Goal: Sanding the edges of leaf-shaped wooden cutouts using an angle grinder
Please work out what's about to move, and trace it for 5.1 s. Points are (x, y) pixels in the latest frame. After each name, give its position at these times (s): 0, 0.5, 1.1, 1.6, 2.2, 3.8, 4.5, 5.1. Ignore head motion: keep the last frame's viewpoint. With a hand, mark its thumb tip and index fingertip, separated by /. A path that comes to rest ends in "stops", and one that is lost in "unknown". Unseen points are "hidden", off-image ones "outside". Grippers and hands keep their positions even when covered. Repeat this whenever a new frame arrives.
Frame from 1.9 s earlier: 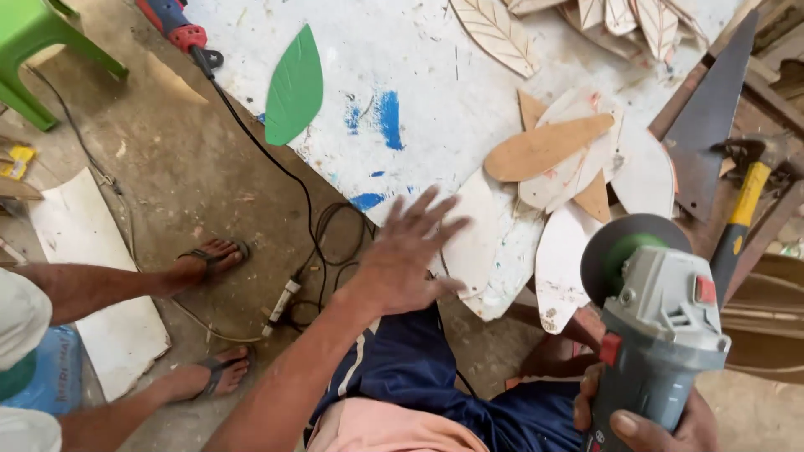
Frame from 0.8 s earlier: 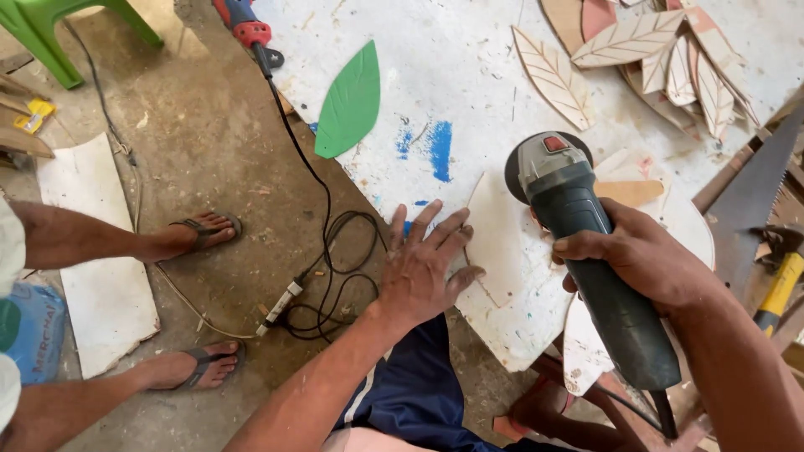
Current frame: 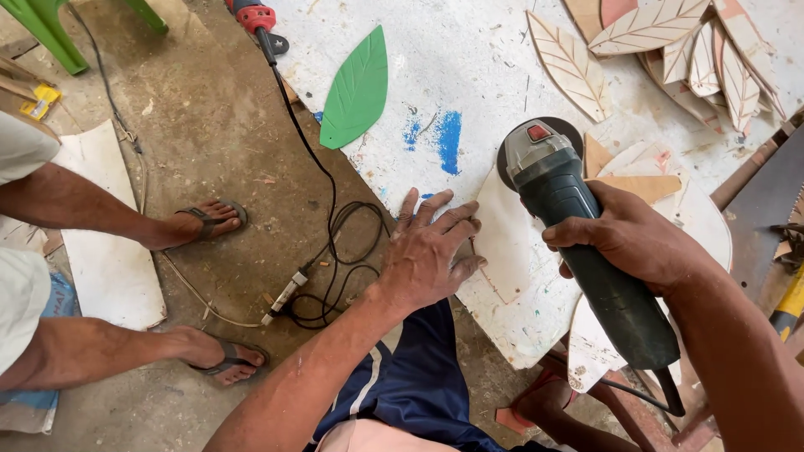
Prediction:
grey angle grinder: (575, 229) (576, 237) (578, 263) (578, 284) (580, 323) hidden hidden (609, 362)
white wooden leaf cutout: (505, 236) (505, 237) (501, 237) (497, 238) (494, 236) (511, 238) (556, 293) (511, 299)
left hand: (479, 262)/(476, 229) (478, 263)/(476, 231) (480, 263)/(472, 235) (482, 262)/(473, 235) (480, 264)/(472, 235) (511, 286)/(501, 232) (533, 313)/(530, 275) (501, 324)/(489, 352)
right hand: (552, 234)/(554, 215) (551, 241)/(553, 223) (554, 268)/(552, 241) (552, 296)/(553, 270) (560, 348)/(563, 320) unknown

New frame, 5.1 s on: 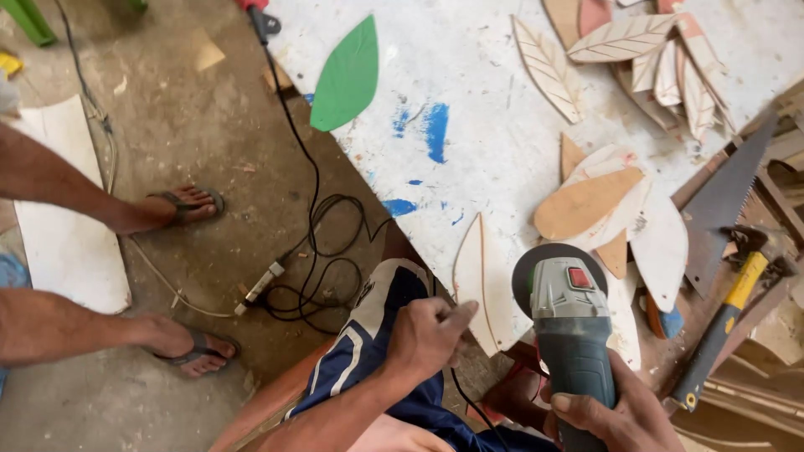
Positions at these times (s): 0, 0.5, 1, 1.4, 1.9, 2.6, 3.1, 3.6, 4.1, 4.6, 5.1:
grey angle grinder: (572, 339) (541, 327) (542, 335) (537, 330) (546, 306) (546, 366) (542, 359) (536, 335) (565, 404) (551, 394) (551, 372)
left hand: (474, 305)/(461, 332) (476, 320)/(471, 362) (476, 322)/(471, 362) (475, 319)/(471, 359) (476, 318)/(486, 356) (468, 320)/(464, 284) stops
right hand: (556, 395)/(553, 354) (522, 332)/(532, 283) (536, 411)/(527, 383) (533, 412)/(516, 382) (522, 350)/(529, 336) (532, 422)/(527, 363) outside/(524, 401) (503, 340)/(523, 316) outside/(553, 398) outside/(543, 443) outside/(535, 415)

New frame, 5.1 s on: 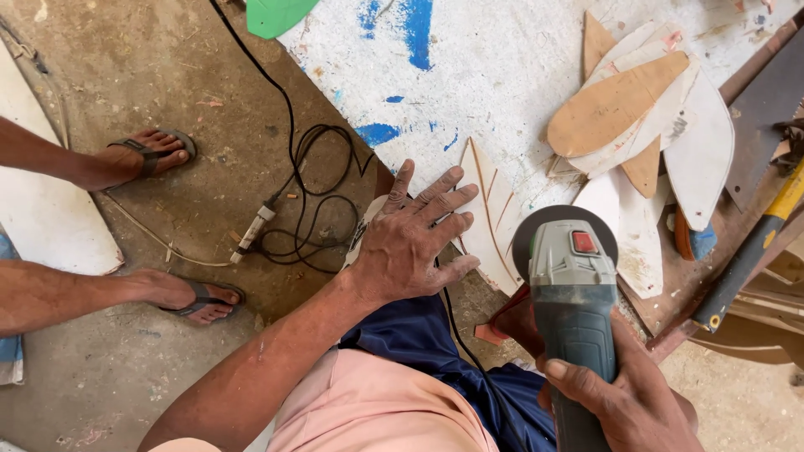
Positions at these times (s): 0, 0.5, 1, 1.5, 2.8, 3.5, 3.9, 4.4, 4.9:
grey angle grinder: (573, 311) (650, 350) (623, 313) (587, 278) (591, 313) (568, 302) (576, 268) (595, 310) (561, 321)
white wooden leaf cutout: (489, 213) (501, 222) (514, 231) (505, 228) (512, 229) (508, 228) (502, 235) (516, 227) (513, 220)
left hand: (478, 259)/(469, 223) (469, 205)/(482, 180) (486, 297)/(491, 280) (472, 283)/(487, 278) (474, 284)/(478, 285) (470, 284)/(476, 282) (463, 280)/(474, 285) (478, 272)/(473, 269) (477, 266)/(466, 270)
right hand: (559, 411)/(555, 360) (611, 396)/(601, 317) (592, 366)/(598, 306) (566, 330)/(566, 286) (571, 379)/(568, 333) (549, 355)/(546, 310) (557, 318)/(565, 284) (577, 439)/(586, 374) (544, 379)/(552, 299)

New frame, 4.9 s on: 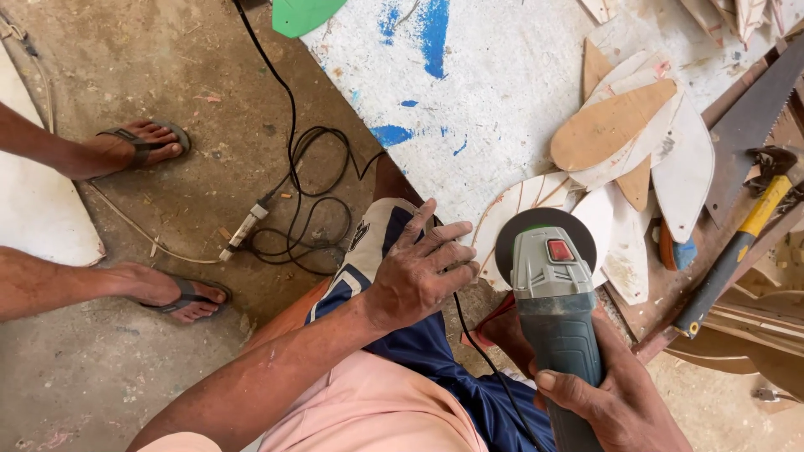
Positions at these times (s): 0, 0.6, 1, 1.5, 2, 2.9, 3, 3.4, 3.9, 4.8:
grey angle grinder: (557, 320) (559, 298) (568, 264) (661, 230) (661, 362) (595, 369) (589, 362) (579, 337) (569, 312) (566, 313)
white wooden leaf cutout: (515, 223) (509, 212) (504, 225) (526, 215) (522, 233) (528, 172) (522, 170) (504, 172) (505, 168) (518, 166)
left hand: (478, 266)/(468, 270) (473, 256)/(469, 268) (469, 258)/(473, 268) (486, 282)/(482, 270) (542, 228)/(540, 137) (520, 155)/(531, 121) (515, 151)/(520, 120) (501, 147)/(490, 106) (502, 149)/(493, 116) (522, 147)/(519, 119)
right hand: (541, 374)/(548, 300) (541, 348)/(536, 301) (547, 335)/(555, 303) (607, 307)/(639, 288) (619, 424)/(614, 353) (551, 419)/(563, 365) (546, 417)/(564, 367) (551, 390)/(566, 342) (548, 368)/(553, 324) (547, 371)/(554, 325)

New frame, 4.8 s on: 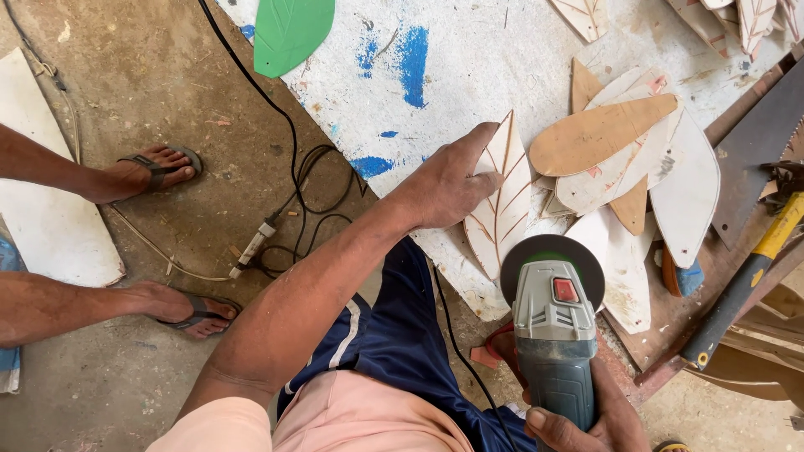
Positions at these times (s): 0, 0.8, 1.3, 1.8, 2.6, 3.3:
grey angle grinder: (554, 345) (589, 361) (552, 359) (554, 358) (607, 364) (550, 359)
white wooden leaf cutout: (499, 195) (503, 202) (483, 213) (486, 213) (496, 226) (501, 229)
left hand: (500, 176)/(498, 147) (509, 182)/(514, 152) (476, 198)/(468, 165) (474, 200)/(472, 152) (501, 209)/(506, 179) (503, 178)/(514, 180)
right hand: (531, 408)/(544, 356) (552, 429)/(576, 376) (525, 418)/(551, 372) (527, 416)/(554, 367) (560, 439)/(589, 373) (535, 427)/(556, 344)

